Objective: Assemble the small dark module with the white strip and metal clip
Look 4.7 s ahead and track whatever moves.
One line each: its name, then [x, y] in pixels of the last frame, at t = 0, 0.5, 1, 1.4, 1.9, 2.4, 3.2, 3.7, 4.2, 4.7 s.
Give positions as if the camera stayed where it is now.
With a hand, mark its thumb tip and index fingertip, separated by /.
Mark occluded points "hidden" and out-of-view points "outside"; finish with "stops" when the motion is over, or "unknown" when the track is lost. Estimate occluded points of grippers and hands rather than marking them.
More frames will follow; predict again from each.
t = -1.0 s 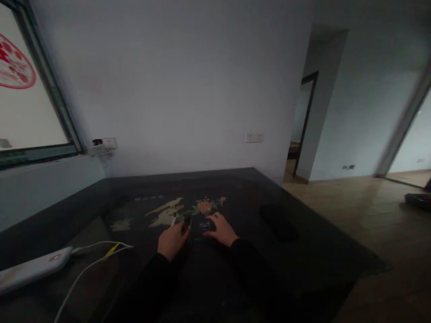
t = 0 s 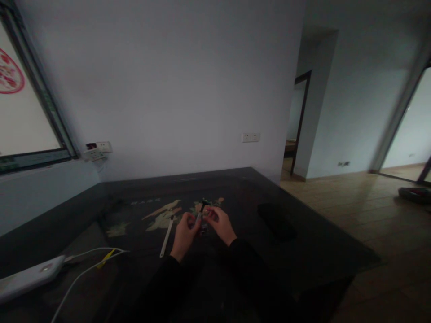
black and silver razor handle: [199, 217] [202, 218] [200, 217] [200, 217] [201, 216] [186, 218] [185, 225] hidden hidden hidden
small dark razor cartridge: [205, 204] [210, 206] [209, 205] [209, 207] [210, 206] [211, 208] [209, 210] [208, 216] [206, 221] [209, 217]
left hand: [200, 218]/[195, 221] [206, 219]/[203, 208] [203, 220]/[203, 208] [200, 221]/[203, 209] [199, 222]/[203, 208] [187, 221]/[189, 217] [185, 229]/[186, 224] [193, 219]/[193, 219] [203, 224]/[203, 228] [201, 221]/[201, 226]
right hand: [204, 217]/[206, 210] [205, 213]/[205, 209] [211, 209]/[209, 204] [210, 211]/[208, 207] [211, 211]/[209, 207] [212, 210]/[211, 206] [208, 213]/[208, 209] [204, 223]/[206, 213] [203, 233]/[203, 221] [209, 213]/[207, 219]

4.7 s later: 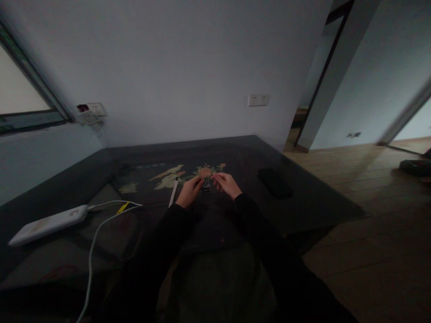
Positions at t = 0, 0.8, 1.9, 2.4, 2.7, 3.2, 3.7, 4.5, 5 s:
small dark razor cartridge: [211, 178] [209, 184] [223, 175] [224, 171] [225, 168] [224, 168] [221, 169] stops
white strip-like handle: [173, 193] [173, 193] hidden [204, 173] [215, 177] stops
left hand: [204, 181]/[204, 185] [208, 185]/[208, 190] [175, 189]/[173, 193] [201, 182]/[204, 181] [214, 188]/[215, 186] stops
right hand: [212, 174]/[210, 179] [208, 181]/[205, 195] [226, 171]/[220, 179] [228, 168]/[220, 172] [229, 167]/[222, 171] [228, 167]/[222, 173] [225, 169]/[221, 175] stops

